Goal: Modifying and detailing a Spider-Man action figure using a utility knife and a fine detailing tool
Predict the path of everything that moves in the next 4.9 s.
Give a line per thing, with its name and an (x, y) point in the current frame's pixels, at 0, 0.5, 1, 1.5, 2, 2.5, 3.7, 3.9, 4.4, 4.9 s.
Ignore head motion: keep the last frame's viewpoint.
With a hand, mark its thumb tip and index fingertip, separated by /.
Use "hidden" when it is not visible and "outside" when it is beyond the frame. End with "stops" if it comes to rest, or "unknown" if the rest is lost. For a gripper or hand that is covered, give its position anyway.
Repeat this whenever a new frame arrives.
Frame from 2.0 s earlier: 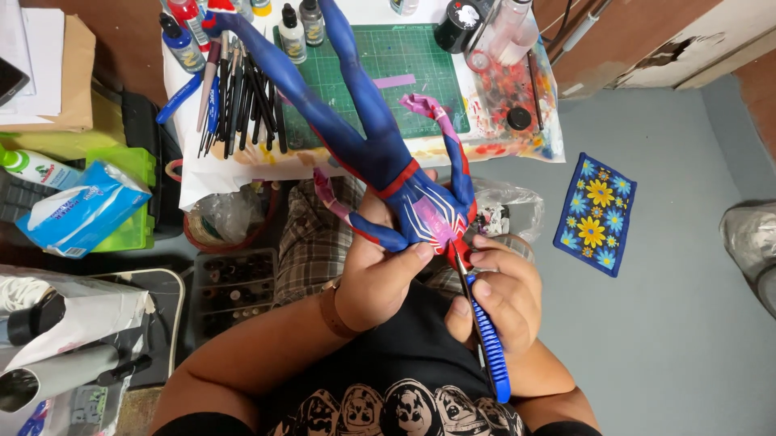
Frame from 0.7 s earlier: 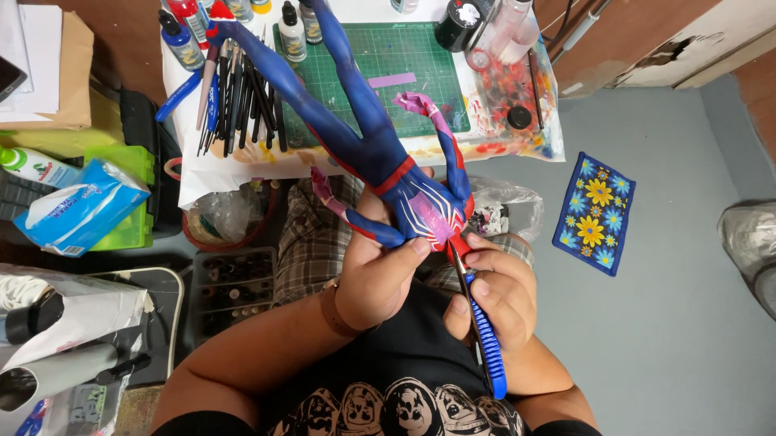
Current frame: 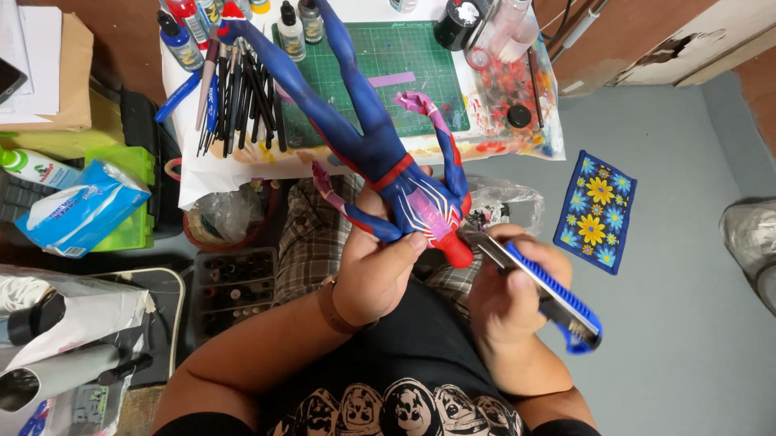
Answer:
Spider-Man action figure: (382, 157) (390, 159) (390, 159) (394, 159) (395, 160) (387, 162) (386, 178) (382, 184) (389, 187) (395, 174)
blue utility knife: (540, 288) (538, 261) (536, 256) (537, 255) (536, 256) (546, 270) (492, 272) (480, 272) stops
left hand: (421, 233)/(402, 169) (429, 233)/(409, 167) (431, 237)/(411, 164) (433, 236)/(417, 167) (436, 237)/(421, 173) (427, 237)/(409, 170) (442, 246)/(419, 176) (440, 246)/(413, 181) (442, 250)/(417, 185) (446, 247)/(412, 171)
right hand: (514, 275)/(520, 250) (516, 252)/(513, 227) (517, 250)/(511, 224) (518, 251)/(513, 225) (518, 252)/(510, 229) (534, 264)/(534, 234) (472, 246)/(494, 244) (453, 242)/(486, 246) (441, 247)/(476, 244) (453, 241)/(478, 246)

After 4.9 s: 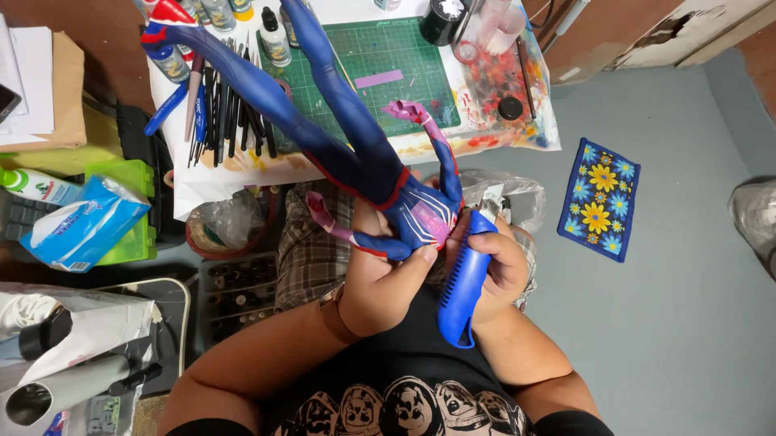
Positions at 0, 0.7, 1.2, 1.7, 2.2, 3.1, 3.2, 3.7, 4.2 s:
Spider-Man action figure: (381, 176) (380, 174) (380, 180) (374, 160) (374, 158) (353, 151) (360, 151) (378, 161) (385, 164)
blue utility knife: (469, 269) (471, 270) (475, 265) (544, 297) (532, 318) (470, 351) (471, 351) (516, 318) (499, 320)
left hand: (436, 246)/(398, 171) (437, 246)/(398, 168) (433, 250)/(401, 174) (417, 231)/(395, 173) (414, 231)/(395, 174) (401, 219)/(385, 171) (403, 222)/(394, 173) (421, 234)/(410, 179) (423, 245)/(415, 185)
right hand: (444, 239)/(469, 243) (445, 238)/(472, 242) (446, 237)/(481, 235) (515, 278)/(537, 250) (507, 306)/(519, 279) (450, 336)/(462, 332) (452, 336)/(464, 329) (496, 306)/(516, 296) (489, 309)/(505, 293)

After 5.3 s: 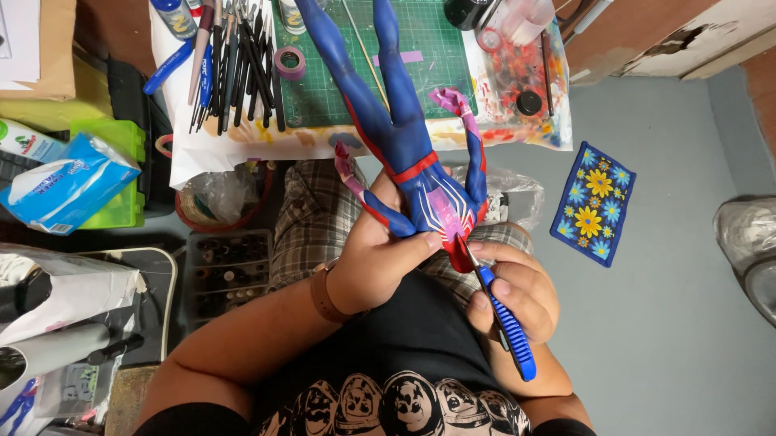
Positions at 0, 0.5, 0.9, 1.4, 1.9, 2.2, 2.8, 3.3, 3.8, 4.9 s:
Spider-Man action figure: (406, 148) (406, 148) (403, 149) (396, 153) (403, 153) (411, 150) (411, 152) (408, 153) (409, 153) (392, 155)
blue utility knife: (501, 312) (498, 312) (496, 312) (483, 317) (501, 318) (504, 318) (498, 319) (494, 319) (495, 319) (480, 321)
left hand: (438, 233)/(429, 156) (436, 234)/(425, 156) (435, 232)/(427, 164) (439, 240)/(420, 164) (438, 239)/(425, 164) (438, 239)/(433, 163) (433, 240)/(434, 161) (435, 236)/(437, 169) (437, 231)/(436, 167) (433, 240)/(416, 161)
right hand: (479, 297)/(498, 288) (475, 297)/(494, 286) (475, 296)/(492, 287) (466, 305)/(487, 299) (479, 307)/(497, 301) (480, 305)/(495, 301) (472, 303)/(484, 302) (470, 305)/(479, 304) (473, 301)/(480, 302) (460, 304)/(473, 301)

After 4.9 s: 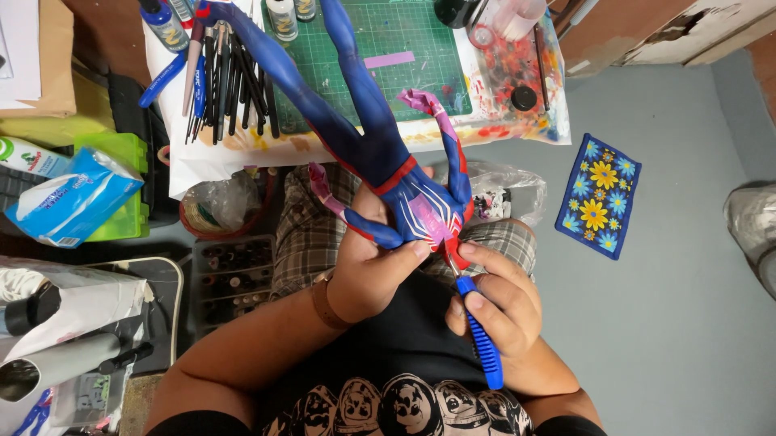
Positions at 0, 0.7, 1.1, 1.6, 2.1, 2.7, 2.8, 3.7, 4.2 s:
Spider-Man action figure: (381, 157) (401, 156) (402, 156) (399, 155) (381, 157) (376, 161) (377, 161) (357, 192) (357, 193)
blue utility knife: (475, 321) (506, 318) (508, 317) (509, 315) (498, 317) (492, 316) (492, 317) (497, 309) (491, 310)
left hand: (426, 241)/(405, 163) (427, 244)/(425, 168) (426, 246)/(426, 171) (428, 244)/(427, 175) (422, 240)/(412, 173) (423, 243)/(411, 175) (424, 242)/(413, 177) (426, 249)/(391, 181) (425, 247)/(393, 182)
right hand: (455, 304)/(468, 301) (475, 297)/(481, 301) (481, 305)/(493, 305) (488, 306)/(503, 299) (486, 307)/(502, 291) (477, 304)/(493, 287) (476, 303)/(493, 287) (479, 296)/(496, 273) (472, 296)/(490, 278)

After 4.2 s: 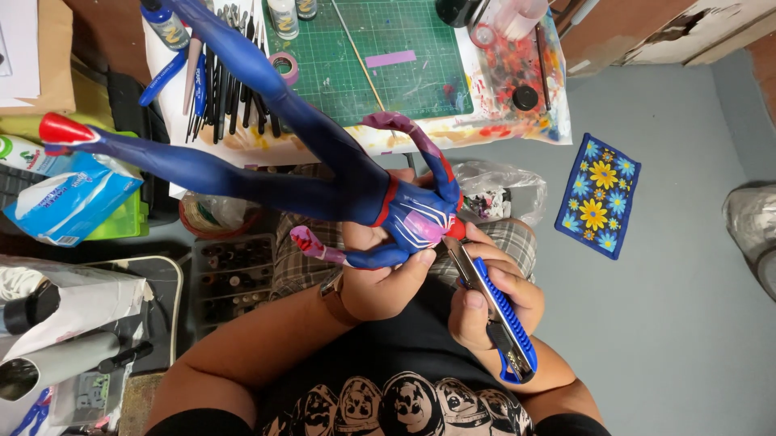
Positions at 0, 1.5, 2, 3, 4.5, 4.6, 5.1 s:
Spider-Man action figure: (361, 191) (382, 163) (399, 155) (410, 156) (411, 154) (412, 154) (417, 159)
blue utility knife: (496, 310) (507, 306) (515, 310) (516, 311) (499, 318) stops
left hand: (429, 246)/(397, 181) (426, 242)/(409, 168) (428, 239)/(423, 168) (430, 238)/(431, 168) stops
right hand: (476, 295)/(495, 277) (480, 291)/(496, 270) (487, 295)/(498, 275) (487, 297)/(500, 280) (472, 301)/(485, 290) (472, 301)/(484, 291) (474, 305)/(485, 297)

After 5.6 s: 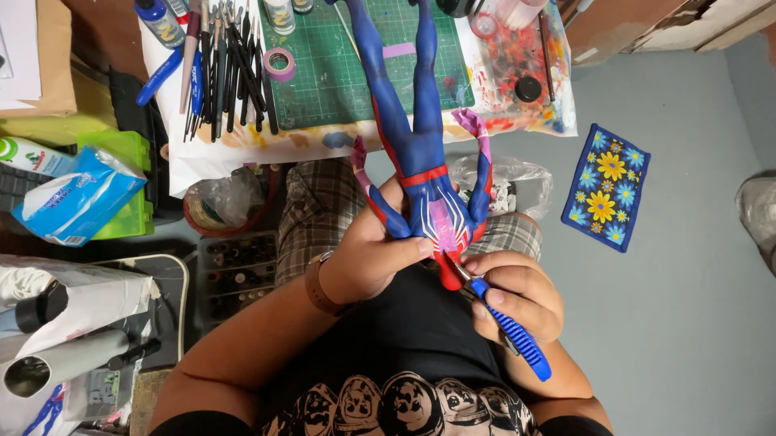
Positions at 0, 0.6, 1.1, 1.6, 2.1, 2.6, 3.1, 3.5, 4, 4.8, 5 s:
Spider-Man action figure: (420, 156) (428, 160) (439, 167) (447, 174) (443, 169) (397, 150) (375, 156) (375, 156) (375, 158) (362, 159) (362, 160)
blue utility knife: (501, 319) (502, 321) (509, 328) (516, 331) (525, 332) (505, 319) (494, 315) (493, 313) (492, 313) (483, 309) (480, 309)
left hand: (433, 243)/(436, 166) (434, 249)/(443, 174) (440, 256)/(453, 184) (437, 261)/(456, 201) (437, 254)/(455, 191) (428, 236)/(425, 169) (424, 234)/(409, 169) (424, 236)/(404, 164) (425, 235)/(399, 159) (430, 232)/(393, 159) (428, 231)/(392, 161)
right hand: (477, 305)/(488, 296) (477, 308)/(486, 304) (482, 312)/(490, 313) (488, 319)/(493, 319) (492, 322)/(502, 317) (487, 306)/(502, 289) (470, 302)/(492, 283) (466, 297)/(485, 281) (464, 297)/(483, 281) (455, 290)/(480, 270) (454, 288)/(478, 272)

